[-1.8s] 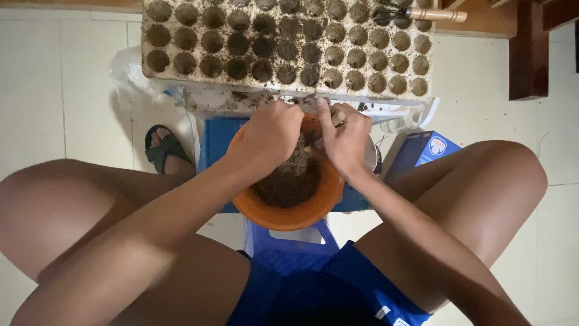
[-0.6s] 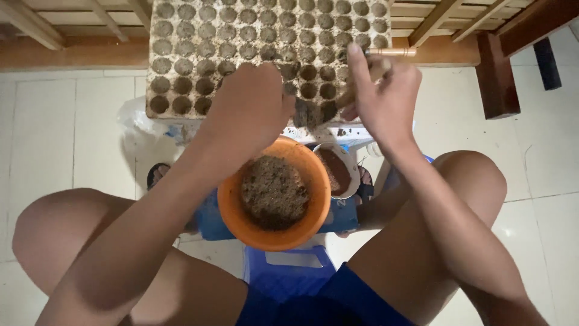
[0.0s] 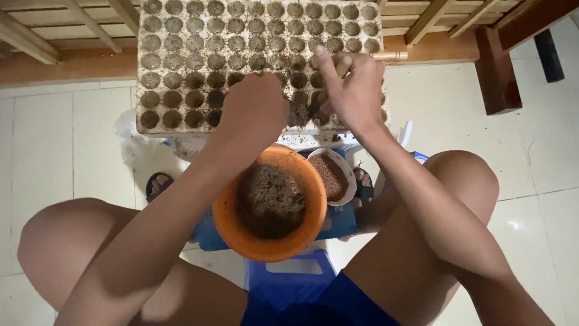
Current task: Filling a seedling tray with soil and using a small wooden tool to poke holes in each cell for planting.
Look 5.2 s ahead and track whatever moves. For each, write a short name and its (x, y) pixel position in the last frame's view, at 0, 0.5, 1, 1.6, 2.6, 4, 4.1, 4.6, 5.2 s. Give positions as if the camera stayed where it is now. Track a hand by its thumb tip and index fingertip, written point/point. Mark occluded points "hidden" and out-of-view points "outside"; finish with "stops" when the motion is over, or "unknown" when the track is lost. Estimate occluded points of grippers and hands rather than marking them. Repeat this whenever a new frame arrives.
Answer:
left hand: (275, 102)/(272, 118) (267, 106)/(271, 118) (275, 106)/(277, 117) (263, 104)/(266, 119) (282, 113)/(265, 134) (279, 107)/(259, 133) (284, 109)/(266, 131) (277, 116)/(278, 125) (271, 120)/(276, 132)
right hand: (323, 48)/(330, 93) (315, 44)/(330, 90) (325, 49)/(345, 93) (332, 53)/(352, 101) (326, 63)/(340, 106) (334, 60)/(335, 92) (332, 60)/(337, 97) (329, 69)/(340, 106) (328, 65)/(342, 105)

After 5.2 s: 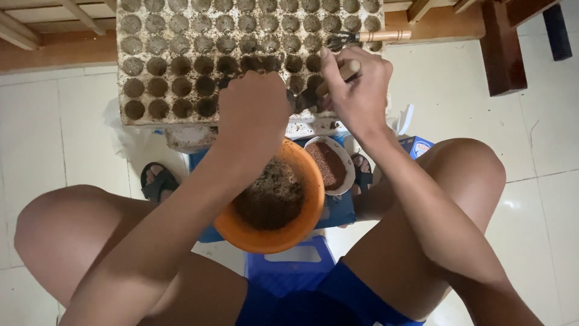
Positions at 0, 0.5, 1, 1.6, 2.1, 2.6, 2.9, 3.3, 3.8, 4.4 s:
small wooden-handled shovel with broad blade: (324, 88) (327, 86) (327, 87) (327, 86) (327, 83) (338, 81) (326, 131) (288, 159) (282, 163) (285, 156)
small wooden-handled trowel with narrow blade: (290, 99) (291, 97) (292, 100) (293, 102) (294, 101) (276, 103) (248, 153) (251, 164) (257, 165) (264, 166)
left hand: (264, 109)/(269, 122) (265, 104)/(268, 120) (267, 107)/(271, 110) (272, 102)/(271, 114) (283, 99)/(270, 114) (270, 89)/(244, 97) (246, 146)/(227, 169) (239, 155)/(233, 174) (261, 154)/(256, 164) (259, 148)/(249, 162)
right hand: (324, 47)/(339, 91) (333, 49)/(332, 86) (331, 51)/(342, 90) (334, 51)/(335, 87) (325, 50)/(336, 81) (343, 41)/(343, 74) (327, 93)/(333, 132) (278, 141)/(294, 155) (263, 144)/(281, 158) (271, 138)/(286, 159)

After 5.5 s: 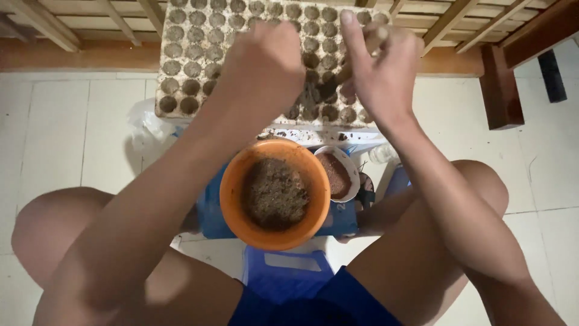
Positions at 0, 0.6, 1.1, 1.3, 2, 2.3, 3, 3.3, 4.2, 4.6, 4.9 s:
small wooden-handled shovel with broad blade: (346, 72) (338, 68) (345, 63) (342, 66) (338, 90) (329, 89) (347, 74) (337, 78) (343, 73) (302, 152) (297, 157)
small wooden-handled trowel with narrow blade: (303, 89) (311, 87) (315, 89) (310, 87) (291, 82) (291, 92) (291, 83) (289, 81) (262, 90) (266, 155) (280, 168)
left hand: (276, 62)/(283, 72) (298, 64)/(302, 73) (303, 59)/(303, 59) (309, 55)/(306, 64) (286, 75)/(270, 76) (289, 88)/(268, 112) (290, 81)/(271, 106) (288, 80)/(269, 106) (256, 88)/(233, 118) (262, 146)/(250, 158) (271, 160)/(266, 165)
right hand: (350, 15)/(356, 71) (334, 29)/(340, 71) (336, 17)/(352, 62) (336, 25)/(345, 67) (327, 63)/(339, 89) (321, 65)/(337, 91) (347, 43)/(352, 75) (336, 48)/(355, 84) (349, 38)/(353, 74) (296, 136)/(307, 159) (284, 143)/(303, 161)

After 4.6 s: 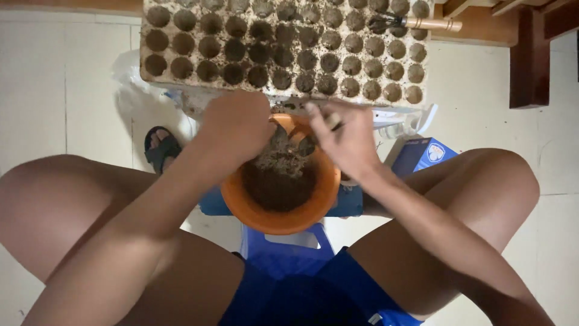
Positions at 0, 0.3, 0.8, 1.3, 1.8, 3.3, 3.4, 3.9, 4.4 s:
small wooden-handled shovel with broad blade: (318, 135) (309, 138) (300, 141) (308, 136) (341, 114) (379, 45) (386, 42) (369, 47) (376, 46)
small wooden-handled trowel with narrow blade: (274, 134) (287, 146) (287, 144) (287, 141) (293, 126) hidden (342, 66) hidden hidden
left hand: (269, 124)/(255, 137) (277, 137)/(272, 142) (274, 140)/(274, 132) (279, 126)/(273, 129) (289, 115)/(269, 134) (355, 5)/(334, 43) (346, 2)/(336, 39) (342, 23)/(330, 48) (326, 8)/(323, 37)
right hand: (312, 116)/(322, 143) (295, 120)/(315, 142) (284, 121)/(302, 141) (300, 106)/(308, 132) (348, 68)/(348, 118) outside/(385, 46) outside/(400, 43) (379, 1)/(376, 47) outside/(378, 45)

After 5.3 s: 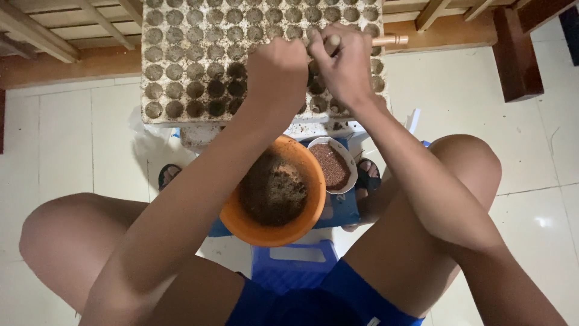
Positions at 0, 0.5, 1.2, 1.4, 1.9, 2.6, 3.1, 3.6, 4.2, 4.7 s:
small wooden-handled shovel with broad blade: (319, 60) (335, 44) (330, 53) (334, 47) (333, 60) (332, 60) (334, 60) (344, 56) (333, 65) (301, 143)
small wooden-handled trowel with narrow blade: hidden (282, 83) (288, 86) (279, 82) (265, 90) (280, 88) (280, 84) (276, 76) (276, 77) (241, 153)
left hand: (303, 41)/(294, 68) (269, 54)/(262, 62) (256, 70)/(267, 77) (257, 72)/(250, 75) (263, 82)/(241, 118) (264, 82)/(261, 95) (278, 77)/(260, 97) (274, 68)/(257, 81) (273, 70)/(256, 89) (231, 143)/(223, 163)
right hand: (314, 34)/(321, 64) (340, 8)/(334, 44) (341, 25)/(331, 48) (352, 12)/(344, 39) (349, 32)/(341, 58) (340, 29)/(335, 59) (345, 24)/(334, 57) (362, 30)/(352, 56) (351, 35)/(335, 59) (305, 122)/(306, 135)

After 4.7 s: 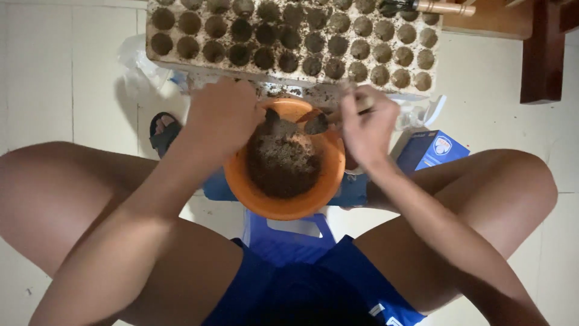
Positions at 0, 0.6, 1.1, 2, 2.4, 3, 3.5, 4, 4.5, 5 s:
small wooden-handled shovel with broad blade: (336, 116) (304, 120) (304, 126) (334, 105) outside outside outside outside outside outside
small wooden-handled trowel with narrow blade: (265, 116) (262, 132) (270, 134) (283, 115) outside hidden hidden hidden hidden hidden
left hand: (255, 102)/(243, 125) (247, 116)/(243, 130) (257, 121)/(253, 125) (274, 112)/(259, 128) outside outside outside outside outside outside
right hand: (346, 92)/(343, 108) (298, 95)/(299, 119) (299, 101)/(300, 126) (347, 78)/(341, 101) outside outside outside outside outside/(393, 2) outside

